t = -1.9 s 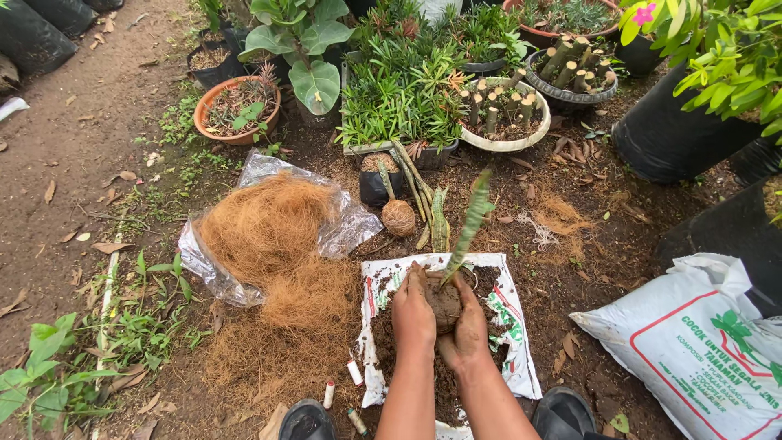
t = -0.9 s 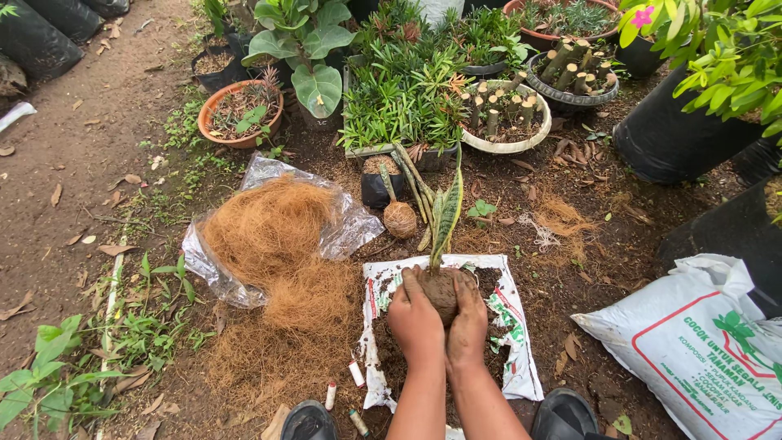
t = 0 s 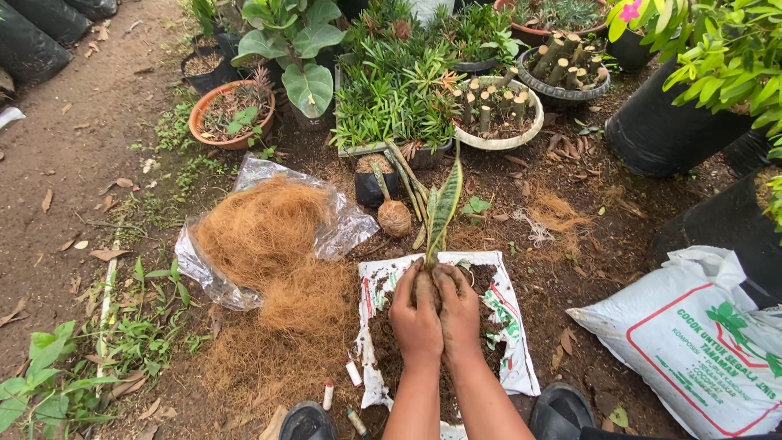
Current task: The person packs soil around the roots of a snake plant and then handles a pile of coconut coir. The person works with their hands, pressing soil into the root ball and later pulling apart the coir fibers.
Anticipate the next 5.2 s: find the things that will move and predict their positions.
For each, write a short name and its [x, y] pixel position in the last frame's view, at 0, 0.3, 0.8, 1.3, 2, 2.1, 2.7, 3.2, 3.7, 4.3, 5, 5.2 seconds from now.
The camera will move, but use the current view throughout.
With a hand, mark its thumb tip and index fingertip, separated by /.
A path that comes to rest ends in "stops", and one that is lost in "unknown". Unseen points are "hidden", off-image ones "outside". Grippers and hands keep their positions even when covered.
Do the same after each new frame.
snake plant with soil root ball: [429, 288] [423, 288] [432, 290] [428, 287] [430, 288] [430, 285] [428, 301] [426, 306] [430, 285] stops
left hand: [422, 278]/[421, 266] [402, 281]/[409, 276] [412, 272]/[416, 266] [408, 278]/[408, 273] [410, 271]/[410, 274] [407, 276]/[418, 280] [413, 295]/[412, 304] [413, 307]/[411, 301] [407, 293]/[412, 285] [407, 301]/[413, 299] [345, 364]/[358, 363] [330, 358]/[344, 350]
right hand: [441, 272]/[434, 266] [442, 273]/[428, 267] [459, 273]/[436, 272] [438, 278]/[430, 273] [445, 279]/[439, 271] [431, 279]/[433, 269] [438, 295]/[429, 292] [439, 308]/[433, 295] [452, 290]/[447, 282] [434, 296]/[425, 295] [383, 332]/[378, 341] [368, 330]/[367, 337]

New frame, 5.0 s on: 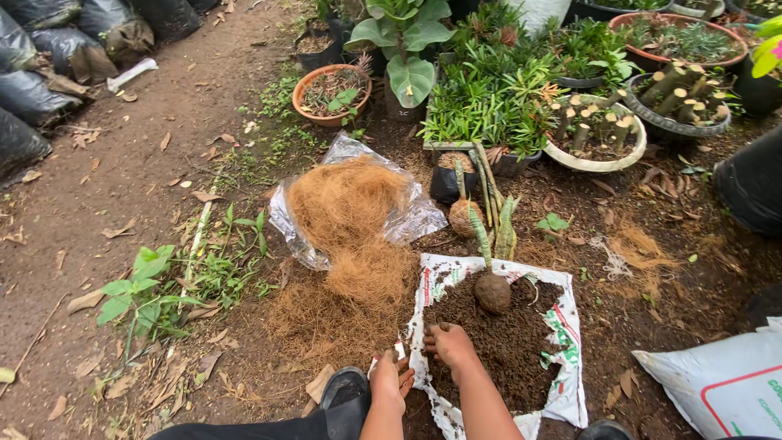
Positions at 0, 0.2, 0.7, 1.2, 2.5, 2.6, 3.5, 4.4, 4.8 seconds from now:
clump of brown coconut coir: [370, 274] [370, 274] [366, 266] [371, 271] [396, 184] [398, 175] [370, 202] [386, 174] [383, 166]
left hand: [389, 345]/[399, 349] [377, 336]/[389, 332] [358, 289]/[339, 305] [362, 289]/[345, 300] [374, 169]/[395, 171] [376, 166]/[388, 167] [352, 199]/[332, 174] [391, 220]/[379, 193] [384, 193]/[367, 171]
right hand: [430, 325]/[423, 332] [417, 320]/[414, 326] [394, 297]/[384, 272] [385, 307]/[372, 297] [417, 220]/[411, 204] [422, 217]/[423, 203] [411, 180]/[405, 182] [415, 200]/[428, 184] [419, 186]/[419, 164]

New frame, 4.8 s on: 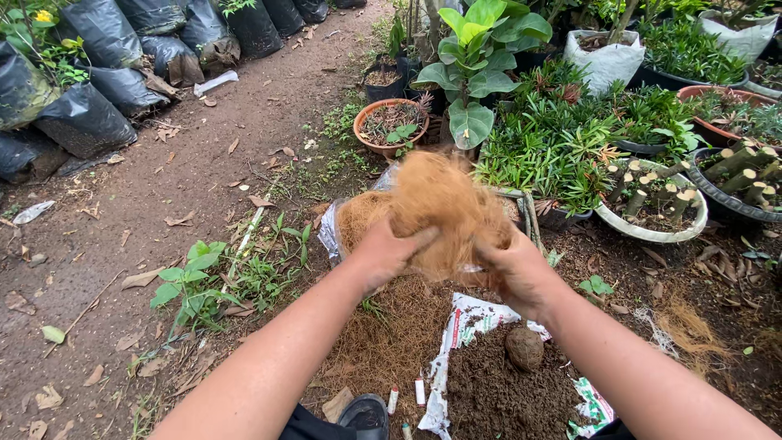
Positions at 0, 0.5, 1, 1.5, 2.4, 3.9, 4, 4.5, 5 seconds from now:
clump of brown coconut coir: [442, 210] [452, 228] [447, 234] [438, 233] [412, 241] [425, 236] [427, 236] [426, 263] [420, 255]
left hand: [437, 236]/[421, 210] [450, 265]/[419, 208] [434, 251]/[419, 211] [426, 250]/[423, 215] [399, 258]/[391, 199] [385, 249]/[388, 215] [385, 251]/[386, 221] [398, 269]/[416, 248] [398, 259]/[412, 223]
right hand: [473, 235]/[474, 212] [453, 258]/[454, 230] [464, 253]/[469, 216] [469, 252]/[464, 230] [447, 257]/[443, 246] [443, 247]/[442, 235] [449, 245]/[445, 239] [437, 272]/[434, 252] [435, 269]/[433, 225]

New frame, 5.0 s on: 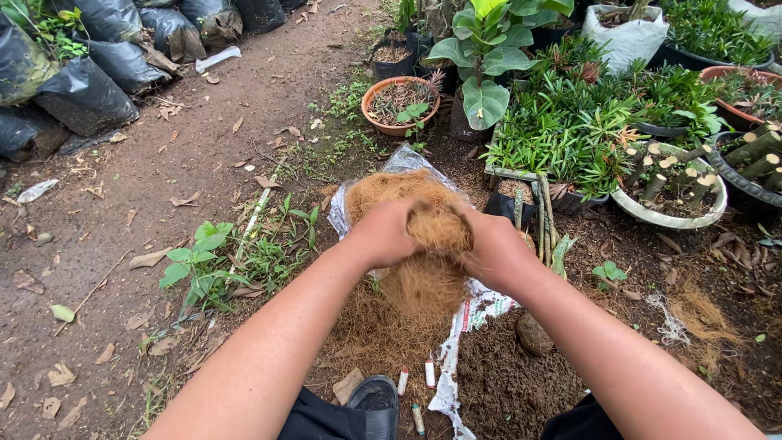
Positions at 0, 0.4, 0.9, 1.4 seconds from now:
clump of brown coconut coir: [436, 237] [446, 213] [442, 217] [440, 222]
left hand: [413, 241]/[428, 205] [430, 222]/[421, 198] [436, 239]/[430, 178] [435, 231]/[409, 195]
right hand: [452, 251]/[450, 206] [447, 233]/[458, 193] [457, 229]/[448, 218] [445, 230]/[452, 205]

